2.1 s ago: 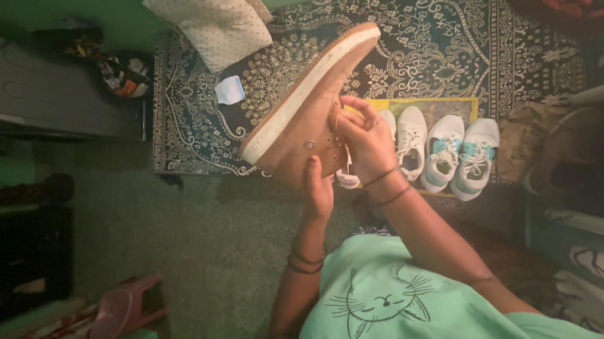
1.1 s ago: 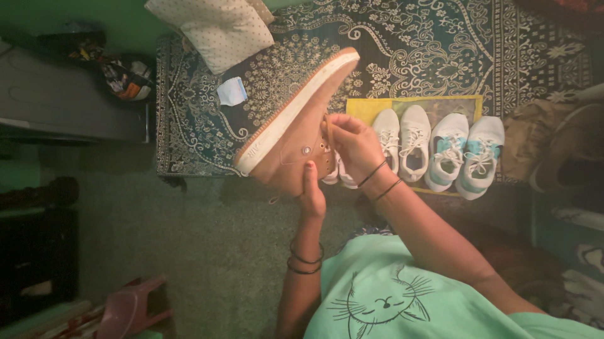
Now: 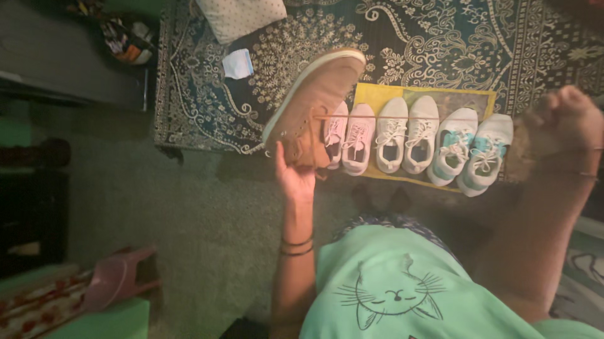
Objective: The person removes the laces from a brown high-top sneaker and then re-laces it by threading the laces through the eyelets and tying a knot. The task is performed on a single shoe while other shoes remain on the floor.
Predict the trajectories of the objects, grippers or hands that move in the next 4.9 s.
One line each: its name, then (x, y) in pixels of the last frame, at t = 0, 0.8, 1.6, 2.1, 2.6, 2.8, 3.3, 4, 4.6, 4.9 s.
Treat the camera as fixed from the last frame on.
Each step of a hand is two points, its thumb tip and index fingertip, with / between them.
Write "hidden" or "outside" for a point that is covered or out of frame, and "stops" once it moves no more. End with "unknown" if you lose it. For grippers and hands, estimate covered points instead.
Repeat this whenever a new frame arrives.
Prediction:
brown high-top sneaker: (310, 108) (323, 96) (318, 95) (333, 102) (344, 103) (345, 103) (347, 102) (351, 120) (350, 119) (351, 125)
brown shoelace: (363, 117) (329, 115) (338, 111) (340, 121) (353, 117) (352, 117) (356, 113) (361, 140) (350, 136) (362, 147)
left hand: (277, 146)/(290, 131) (285, 142)/(301, 125) (275, 144)/(287, 126) (273, 142)/(297, 125) (283, 140)/(303, 122) (284, 139)/(305, 120) (285, 138)/(305, 120) (295, 123)/(320, 106) (295, 121)/(321, 106) (298, 113)/(325, 106)
right hand: (561, 95)/(560, 107) (343, 173)/(338, 168) (452, 135)/(450, 135) (450, 111)/(446, 119) (414, 87)/(398, 103) (380, 113)/(385, 102) (374, 116)/(373, 111) (371, 139)/(346, 135) (365, 148)/(346, 140) (373, 151)/(358, 147)

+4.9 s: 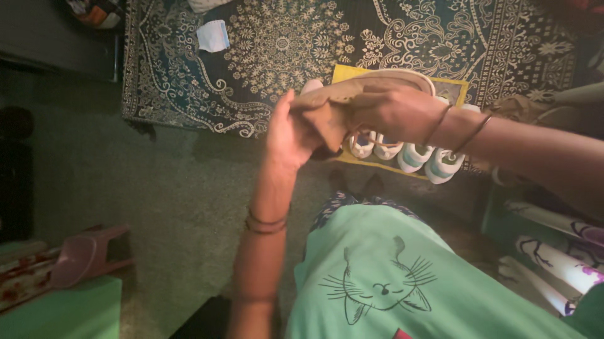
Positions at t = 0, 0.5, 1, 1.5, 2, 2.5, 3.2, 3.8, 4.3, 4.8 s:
brown high-top sneaker: (349, 105) (348, 107) (358, 112) (352, 100) (357, 104) (357, 103) (349, 99) (343, 83) (347, 99) (347, 95)
brown shoelace: (361, 130) (357, 122) (370, 130) (368, 126) (369, 107) (365, 109) (352, 110) (348, 94) (349, 103) (350, 102)
left hand: (293, 90)/(322, 84) (352, 133)/(340, 96) (344, 129)/(327, 74) (347, 128)/(353, 117) (347, 123)/(360, 108) (350, 128)/(352, 125) (338, 111)/(336, 111) (335, 106)/(336, 98) (337, 108)/(336, 108) (338, 106)/(336, 105)
right hand: (372, 134)/(356, 129) (367, 134)/(364, 127) (375, 122)/(367, 116) (372, 124)/(365, 118) (374, 120)/(366, 113) (370, 118)/(369, 115) (357, 115)/(352, 110) (357, 104)/(348, 92) (351, 106)/(346, 100) (356, 119)/(351, 112)

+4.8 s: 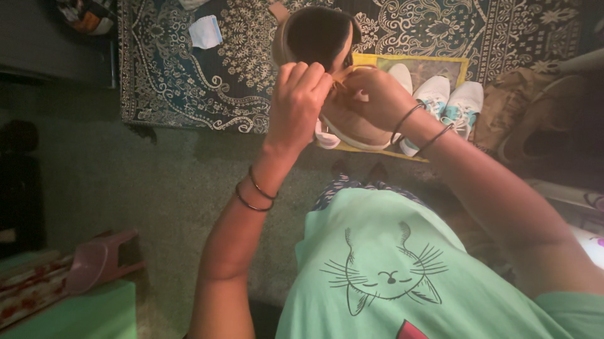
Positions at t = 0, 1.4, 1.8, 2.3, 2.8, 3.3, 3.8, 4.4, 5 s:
brown high-top sneaker: (337, 77) (343, 113) (350, 125) (354, 106) (354, 105) (359, 102) (387, 86) (403, 87) (399, 79)
brown shoelace: (341, 85) (340, 105) (339, 127) (346, 101) (344, 102) (348, 100) (366, 118) (378, 112) (391, 108)
left hand: (328, 88)/(326, 88) (333, 108)/(327, 71) (335, 138)/(338, 109) (341, 127)/(333, 117) (345, 131)/(340, 120) (347, 129)/(341, 115) (361, 138)/(346, 112) (381, 143)/(338, 107) (315, 141)/(372, 109)
right hand: (348, 102)/(343, 95) (353, 118)/(342, 113) (346, 142)/(361, 138) (355, 133)/(346, 130) (360, 132)/(348, 125) (362, 135)/(347, 113) (401, 134)/(410, 129) (397, 134)/(410, 127) (422, 109)/(426, 98)

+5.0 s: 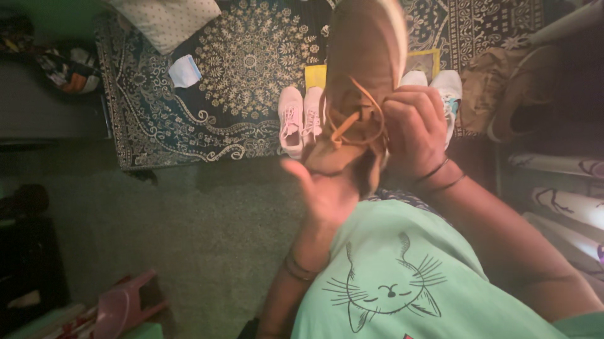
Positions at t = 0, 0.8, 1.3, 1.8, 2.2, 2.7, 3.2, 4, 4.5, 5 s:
brown high-top sneaker: (359, 89) (328, 85) (331, 84) (345, 89) (338, 84) (338, 89) (334, 90) (321, 95) (329, 92) (332, 74)
brown shoelace: (355, 119) (350, 101) (348, 103) (346, 106) (354, 98) (362, 98) (361, 102) (351, 102) (359, 94) (341, 90)
left hand: (290, 161)/(341, 120) (308, 153)/(312, 127) (309, 150)/(307, 116) (276, 152)/(310, 113) (312, 143)/(309, 108) (333, 140)/(339, 117) (336, 145)/(336, 117) (335, 140)/(338, 123) (326, 133)/(335, 122) (282, 116)/(304, 100)
right hand: (385, 114)/(384, 104) (594, 47)/(585, 44) unknown

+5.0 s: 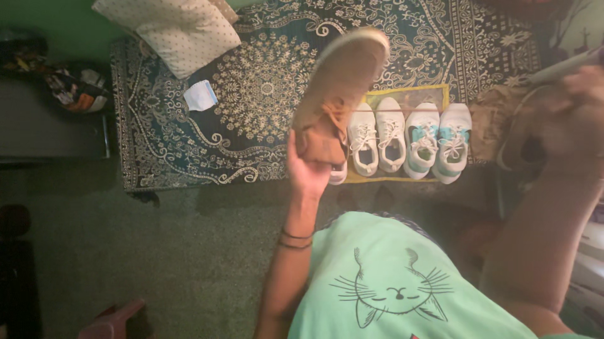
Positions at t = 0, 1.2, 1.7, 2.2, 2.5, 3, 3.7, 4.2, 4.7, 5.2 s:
brown high-top sneaker: (335, 97) (322, 89) (320, 80) (305, 76) (292, 69) (287, 67) (273, 71) (301, 76) (343, 79) (354, 79)
brown shoelace: (342, 112) (323, 115) (319, 109) (308, 101) (297, 92) (294, 88) (287, 90) (311, 89) (339, 108) (348, 111)
left hand: (289, 133)/(309, 120) (276, 135)/(296, 115) (270, 133)/(293, 112) (253, 127)/(276, 103) (241, 121)/(264, 96) (236, 119)/(258, 92) (227, 123)/(248, 96) (243, 125)/(268, 100) (271, 132)/(300, 104) (272, 121)/(312, 94)
right hand: (586, 88)/(577, 80) (380, 148)/(383, 149) (377, 132)/(375, 121) (354, 141)/(351, 141) (360, 140)/(359, 139) (384, 137)/(376, 127) (402, 133)/(402, 131) (416, 98)/(415, 100) (364, 118)/(362, 111) (368, 122)/(360, 120)

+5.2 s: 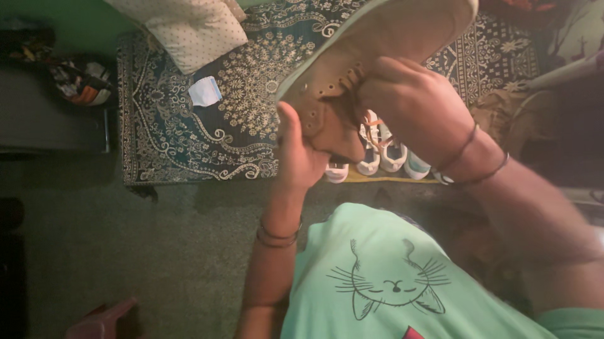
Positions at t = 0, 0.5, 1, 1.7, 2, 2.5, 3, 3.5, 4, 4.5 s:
brown high-top sneaker: (361, 68) (349, 77) (365, 88) (364, 94) (364, 97) (354, 87) (349, 82) (353, 87) (323, 77) (349, 86)
brown shoelace: (355, 96) (354, 100) (368, 122) (355, 102) (360, 123) (345, 102) (344, 99) (346, 103) (326, 101) (355, 103)
left hand: (280, 107)/(319, 84) (290, 103)/(339, 90) (286, 99)/(339, 92) (283, 101)/(330, 98) (289, 101)/(333, 98) (274, 100)/(314, 94) (273, 106)/(310, 93) (280, 113)/(313, 101) (262, 116)/(291, 99) (276, 119)/(308, 95)
right hand: (374, 107)/(367, 104) (374, 109)/(362, 104) (372, 119)/(372, 116) (363, 121)/(372, 118) (365, 130)/(371, 123) (372, 128)/(365, 123) (372, 125)/(356, 114) (376, 130)/(364, 107) (548, 105)/(552, 85) (401, 105)/(395, 95)

